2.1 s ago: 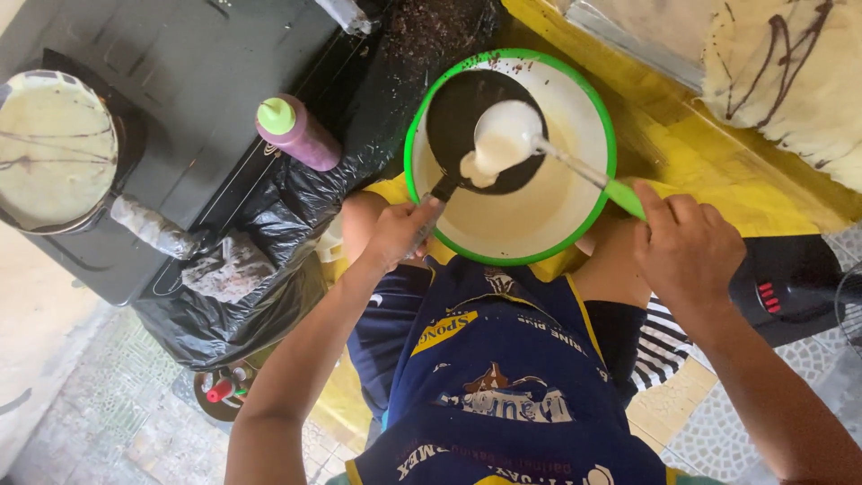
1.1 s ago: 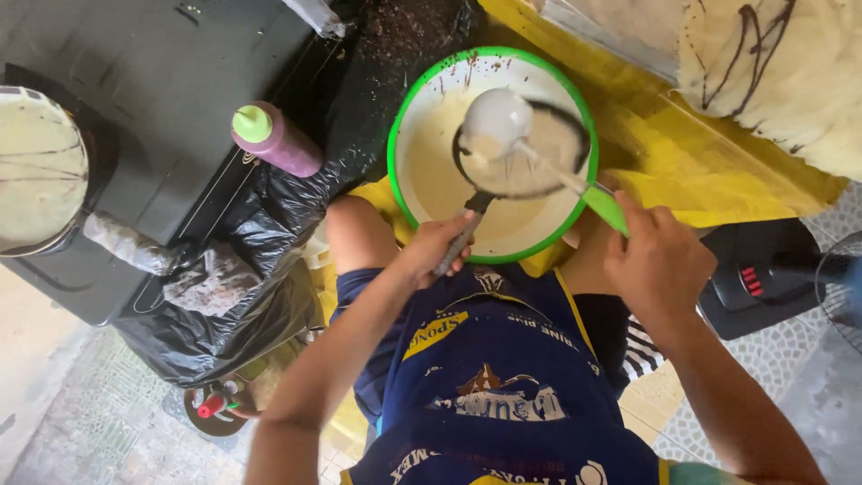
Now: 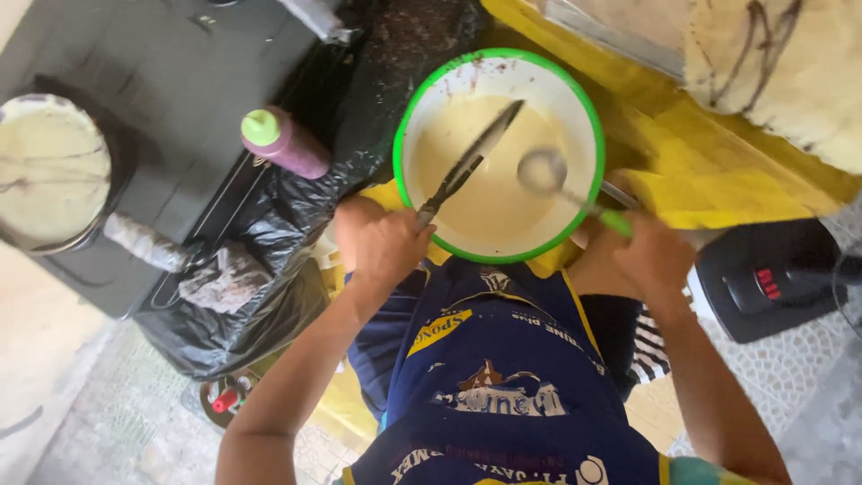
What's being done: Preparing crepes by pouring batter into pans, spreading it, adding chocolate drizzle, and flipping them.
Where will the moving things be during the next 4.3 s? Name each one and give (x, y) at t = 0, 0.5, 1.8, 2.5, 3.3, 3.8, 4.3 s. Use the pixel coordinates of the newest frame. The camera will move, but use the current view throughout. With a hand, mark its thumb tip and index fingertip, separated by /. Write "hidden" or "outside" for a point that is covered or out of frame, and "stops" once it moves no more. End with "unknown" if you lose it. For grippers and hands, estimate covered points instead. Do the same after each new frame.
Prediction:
black frying pan with wrapped handle: (482, 145) (479, 164) (124, 102) (49, 176) stops
black frying pan with wrapped handle: (47, 172) (47, 172) outside (566, 65) outside (310, 57) (94, 232)
ladle with green handle: (576, 199) (540, 238) (558, 247) stops
left hand: (432, 227)/(408, 234) (409, 237)/(407, 249) (220, 222)/(237, 231) (153, 316)/(183, 289) (386, 262)/(386, 279) (467, 225)/(445, 199) (260, 329)/(269, 349)
right hand: (625, 242)/(626, 212) (566, 239)/(570, 236) (8, 234)/(18, 238) (630, 205)/(598, 191) (822, 59)/outside (469, 186)/(430, 192) (267, 177)/(293, 113)

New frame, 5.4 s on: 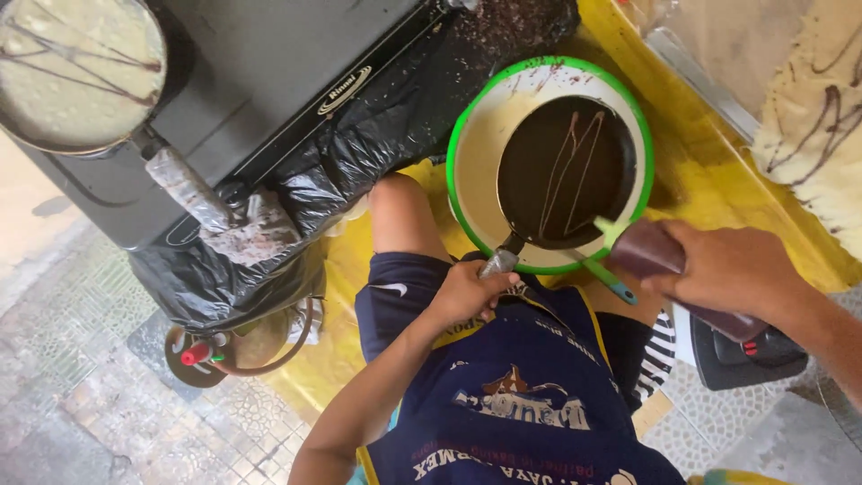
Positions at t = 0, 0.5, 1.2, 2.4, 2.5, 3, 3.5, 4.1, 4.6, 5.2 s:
black frying pan with wrapped handle: (566, 172) (32, 70) (506, 155) (531, 122) (530, 124) (583, 86) (603, 170) (570, 138) (621, 161) (540, 141)
ladle with green handle: (599, 272) (592, 265) (582, 255) (643, 154) (651, 147) (644, 180) (648, 176) (684, 201) (591, 252) (598, 264)
chocolate squeeze bottle with green cap: (673, 269) (387, 107) (349, 109) stops
left hand: (517, 275)/(493, 291) (325, 265)/(319, 273) (469, 262)/(449, 288) (485, 194)/(473, 221) (477, 207)/(478, 222) (542, 209)/(536, 233) (547, 231)/(523, 252) (512, 226)/(475, 227) (536, 213)/(506, 215) (493, 228)/(463, 244)
right hand: (644, 275)/(666, 223) (367, 147)/(397, 82) (616, 266)/(626, 278) (720, 228)/(712, 196) (727, 226)/(723, 187) (733, 259)/(723, 226) (694, 253)/(707, 220) (719, 274)/(730, 250) (618, 283)/(612, 269) (608, 203)/(614, 186)

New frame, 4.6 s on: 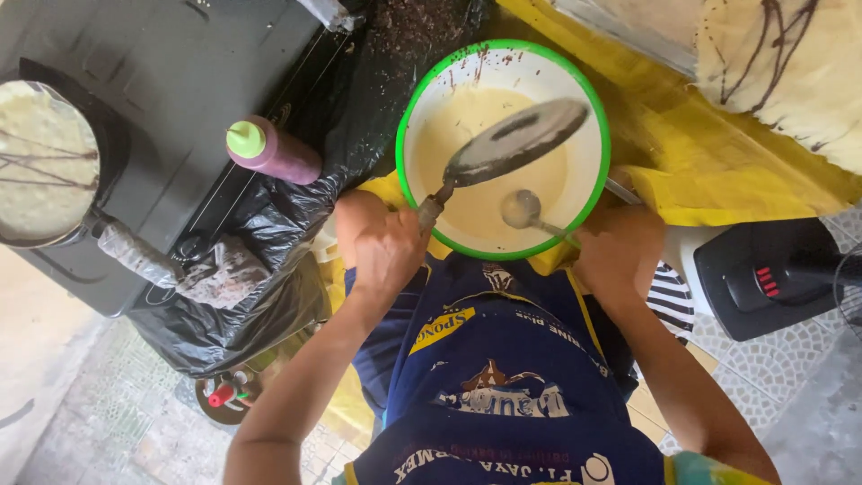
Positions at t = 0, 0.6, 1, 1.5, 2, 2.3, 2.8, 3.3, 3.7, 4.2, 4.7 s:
black frying pan with wrapped handle: (519, 141) (472, 133) (439, 110) outside outside stops
black frying pan with wrapped handle: hidden outside outside outside (708, 11) outside outside (315, 49) (97, 208) (392, 142) (492, 157)
chocolate squeeze bottle with green cap: (273, 151) (273, 151) (273, 151) (273, 151) (273, 151) (273, 151) (273, 151) (274, 151) (274, 151) (481, 208) (584, 181)
left hand: (444, 211)/(415, 220) (446, 228)/(424, 249) (438, 201)/(435, 238) outside/(300, 6) (297, 37)/(366, 56) (447, 192)/(472, 218) (480, 204)/(489, 225) (496, 213)/(471, 182) (245, 315)/(258, 330) (390, 274)/(387, 293) (460, 270)/(447, 288)
right hand: (582, 254)/(574, 241) (540, 180)/(543, 161) outside outside (727, 173)/(697, 152) (843, 82)/outside (848, 70)/outside (484, 180)/(488, 185) (271, 195)/(277, 103) (436, 249)/(454, 182) (543, 209)/(582, 182)

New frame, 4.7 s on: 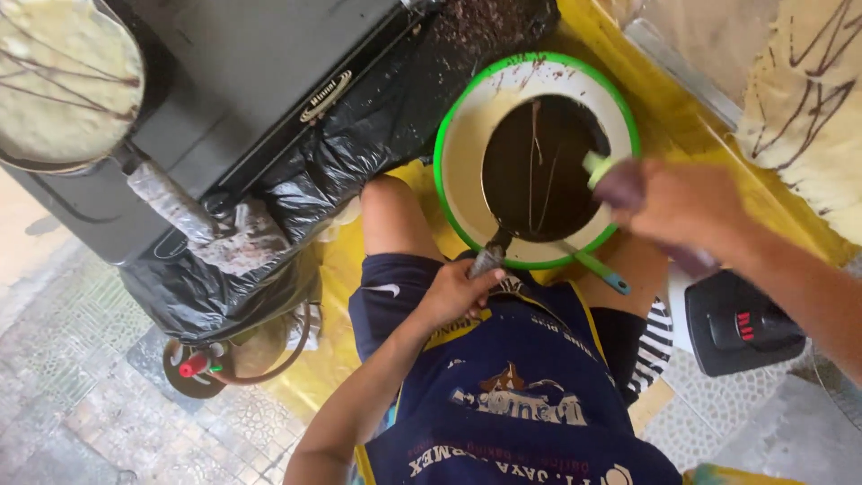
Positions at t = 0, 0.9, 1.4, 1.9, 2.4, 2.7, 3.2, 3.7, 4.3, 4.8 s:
black frying pan with wrapped handle: (545, 168) (63, 79) (501, 145) (538, 135) (530, 109) (519, 107) (569, 85) (585, 161) (631, 149) (543, 133)
ladle with green handle: (593, 265) (586, 249) (583, 239) (634, 210) (627, 154) (636, 124) (607, 177) (617, 165) (635, 163) (617, 207)
chocolate squeeze bottle with green cap: (646, 209) (344, 103) stops
left hand: (502, 273)/(484, 290) (315, 291)/(321, 297) (459, 251)/(429, 264) (465, 205)/(437, 214) (476, 183)/(461, 224) (465, 214)/(470, 234) (526, 199)/(523, 226) (527, 219)/(501, 248) (540, 241)/(528, 259) (471, 213)/(441, 213)
right hand: (604, 229)/(642, 209) (354, 155)/(382, 77) (622, 252)/(623, 262) (703, 259)/(705, 241) (688, 231)/(700, 191) (701, 199)/(713, 160) (674, 255)/(689, 214) (656, 233)/(672, 207) (681, 238)/(704, 209) (653, 253)/(662, 252)

